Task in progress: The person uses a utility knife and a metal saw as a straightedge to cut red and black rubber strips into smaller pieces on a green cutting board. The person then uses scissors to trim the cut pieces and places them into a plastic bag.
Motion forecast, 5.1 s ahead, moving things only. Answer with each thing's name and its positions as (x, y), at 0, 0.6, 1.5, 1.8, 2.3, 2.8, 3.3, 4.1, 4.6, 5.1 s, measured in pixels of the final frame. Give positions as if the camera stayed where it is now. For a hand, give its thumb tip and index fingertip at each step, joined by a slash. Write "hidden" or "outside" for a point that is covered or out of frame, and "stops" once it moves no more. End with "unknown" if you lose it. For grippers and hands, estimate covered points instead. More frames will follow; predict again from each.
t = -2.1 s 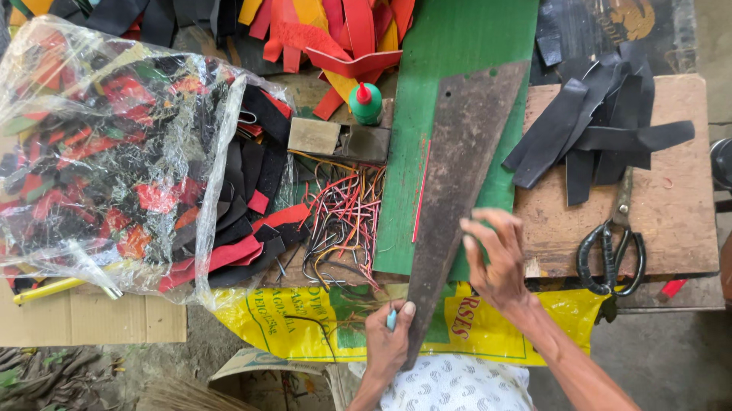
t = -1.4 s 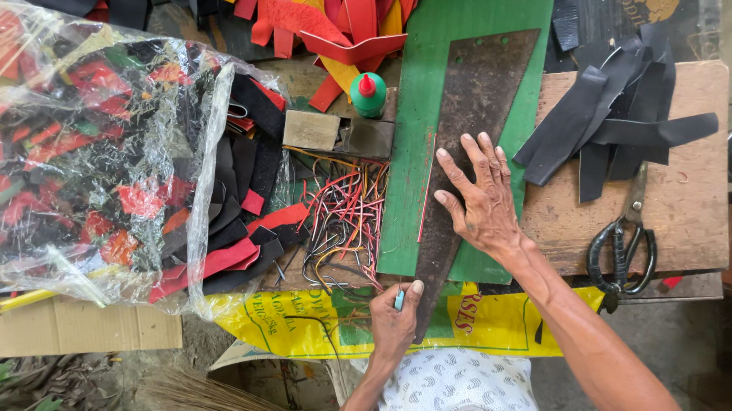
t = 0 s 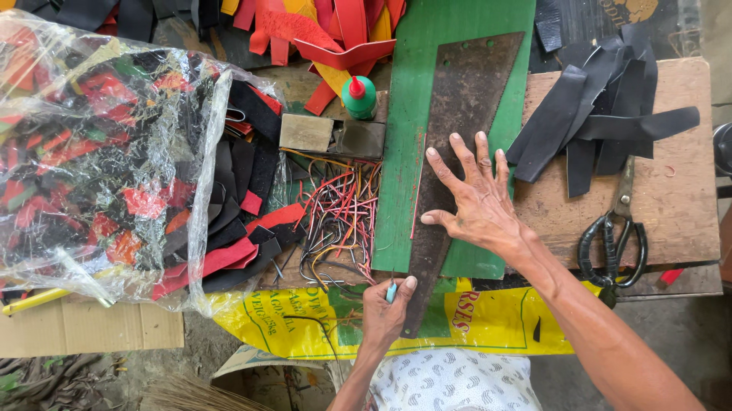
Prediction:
rusty metal saw blade: (452, 162) (452, 162) (409, 153) (414, 155) (411, 156) (402, 153) (442, 156) stops
light blue utility knife: (391, 293) (390, 294) (376, 297) (376, 297) (373, 296) (369, 301) (372, 296) (382, 293) stops
red rubber strip: (416, 194) (416, 194) (436, 186) (436, 188) (430, 188) (430, 189) (409, 193) stops
left hand: (411, 280)/(414, 290) (412, 280)/(414, 293) (389, 282)/(396, 294) (390, 280)/(397, 295) (387, 282)/(394, 295) (381, 286)/(391, 298) (395, 278)/(397, 290) (402, 276)/(405, 292) (402, 275)/(397, 304) (402, 274)/(391, 306)
right hand: (423, 223)/(429, 154) (425, 222)/(429, 153) (456, 253)/(436, 228) (457, 253)/(438, 227) (420, 228)/(433, 168) (416, 236)/(435, 150) (452, 229)/(447, 197) (422, 215)/(429, 169) (421, 212)/(429, 166) (422, 211)/(426, 163)

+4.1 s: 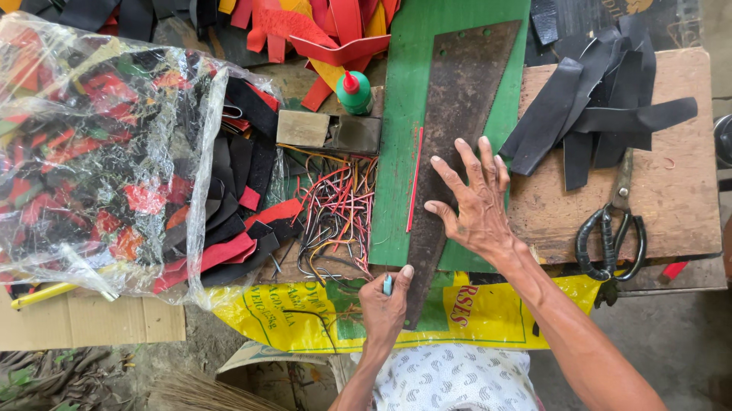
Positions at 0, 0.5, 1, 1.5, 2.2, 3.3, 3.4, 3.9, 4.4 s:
rusty metal saw blade: (451, 151) (449, 151) (449, 152) (448, 150) (451, 144) (449, 137) stops
light blue utility knife: (388, 285) (386, 284) (385, 283) (383, 282) (395, 199) (404, 172) (407, 167) (417, 164) (419, 164)
left hand: (407, 269)/(411, 285) (407, 268)/(403, 297) (407, 267)/(396, 298) (406, 266)/(395, 298) (398, 204)/(399, 189) (416, 173)/(410, 160) (413, 170)/(411, 156) (419, 171)/(422, 162) (419, 174)/(419, 165)
right hand: (427, 207)/(434, 161) (426, 205)/(434, 159) (427, 204)/(431, 156) (425, 214)/(429, 154) (430, 209)/(430, 144) stops

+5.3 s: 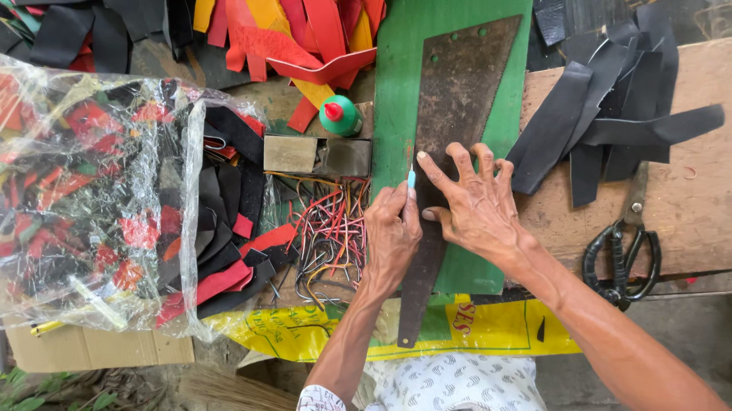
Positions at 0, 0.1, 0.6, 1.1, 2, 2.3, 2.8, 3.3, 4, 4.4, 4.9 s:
light blue utility knife: (411, 183) (412, 191) (411, 184) (411, 190) (350, 201) (323, 180) (320, 179) (371, 216) (408, 215) (408, 218) (410, 222)
left hand: (409, 197)/(411, 190) (411, 195)/(413, 187) (410, 193)/(412, 189) (410, 194)/(412, 191) (338, 199)/(351, 208) (330, 191)/(332, 188) (319, 186)/(322, 186) (370, 230)/(377, 217) (408, 223)/(412, 212) (407, 224)/(409, 212) (409, 233)/(411, 221)
right hand: (431, 217)/(422, 163) (433, 217)/(422, 161) (432, 216)/(423, 159) (433, 216)/(422, 160) (427, 216)/(422, 158) (427, 215)/(423, 157) (426, 216)/(421, 159) (426, 214)/(421, 165) (426, 245)/(421, 187) stops

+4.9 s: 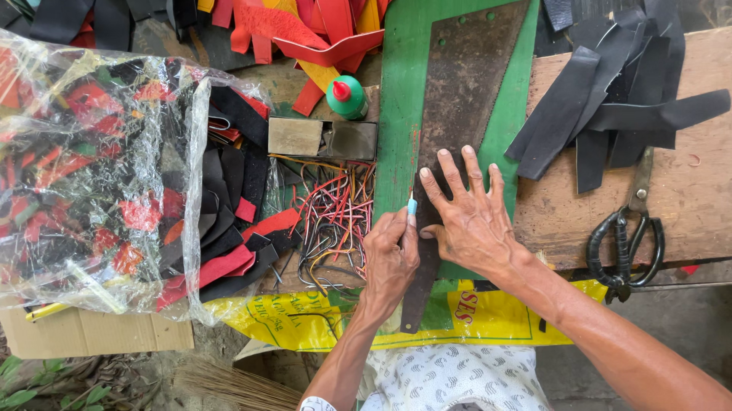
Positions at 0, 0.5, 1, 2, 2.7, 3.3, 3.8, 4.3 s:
light blue utility knife: (412, 209) (411, 231) (394, 268) (411, 203) (402, 274) (411, 196) (413, 204) (406, 268)
left hand: (411, 220)/(413, 208) (410, 247)/(409, 233) (394, 279)/(394, 261) (410, 215)/(413, 209) (401, 289)/(403, 273) (410, 205)/(412, 192) (412, 216)/(415, 213) (406, 286)/(407, 270)

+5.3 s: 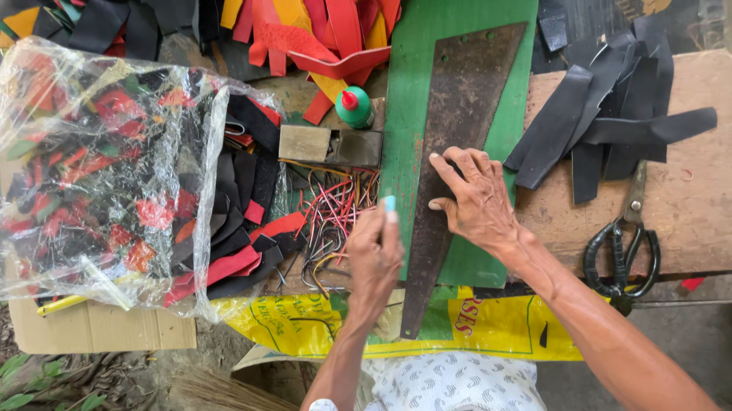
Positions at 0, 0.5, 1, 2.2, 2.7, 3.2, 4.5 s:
light blue utility knife: (390, 207) (420, 173) (419, 169) (418, 172) (419, 171) (420, 178) (419, 166)
left hand: (392, 216)/(396, 202) (420, 180)/(420, 173) (420, 177)/(422, 174) (417, 184)/(418, 174) (418, 179)/(420, 177) (418, 194)/(420, 194) (420, 178)/(421, 181)

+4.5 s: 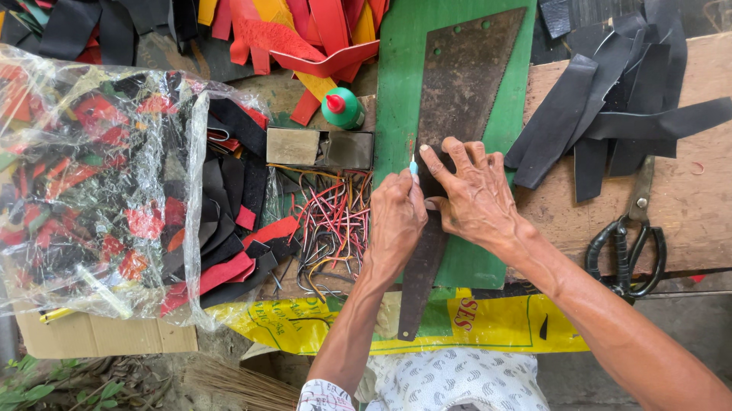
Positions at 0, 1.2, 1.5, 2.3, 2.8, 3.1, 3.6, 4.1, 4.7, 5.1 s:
rusty metal saw blade: (446, 146) (448, 158) (394, 158) (443, 130) (440, 139) stops
light blue utility knife: (413, 169) (382, 293) (268, 263) (367, 243) stops
red rubber strip: hidden hidden (418, 201) (475, 232) (435, 231) (441, 219) (439, 204) (446, 204) (448, 215) (452, 217)
black-handled scissors: (634, 225) (634, 225) (634, 225) (634, 225) (634, 225) (642, 229) (633, 288) (479, 312) (470, 300) (472, 296)
left hand: (414, 182)/(415, 184) (399, 294)/(386, 284) (298, 271)/(282, 257) (378, 255)/(356, 236) (441, 253)/(440, 234) (447, 251)/(443, 216) (445, 236)/(441, 195) (459, 236)/(446, 192) (461, 245)/(451, 202) (467, 248)/(457, 206)
right hand: (438, 205)/(426, 151) (433, 194)/(446, 147) (440, 175)/(454, 141) (484, 212)/(484, 185) (562, 249)/(580, 229) (613, 262)/(645, 253) (598, 339)/(605, 303) (466, 342)/(459, 329) (440, 325)/(456, 307) (445, 310)/(458, 310)

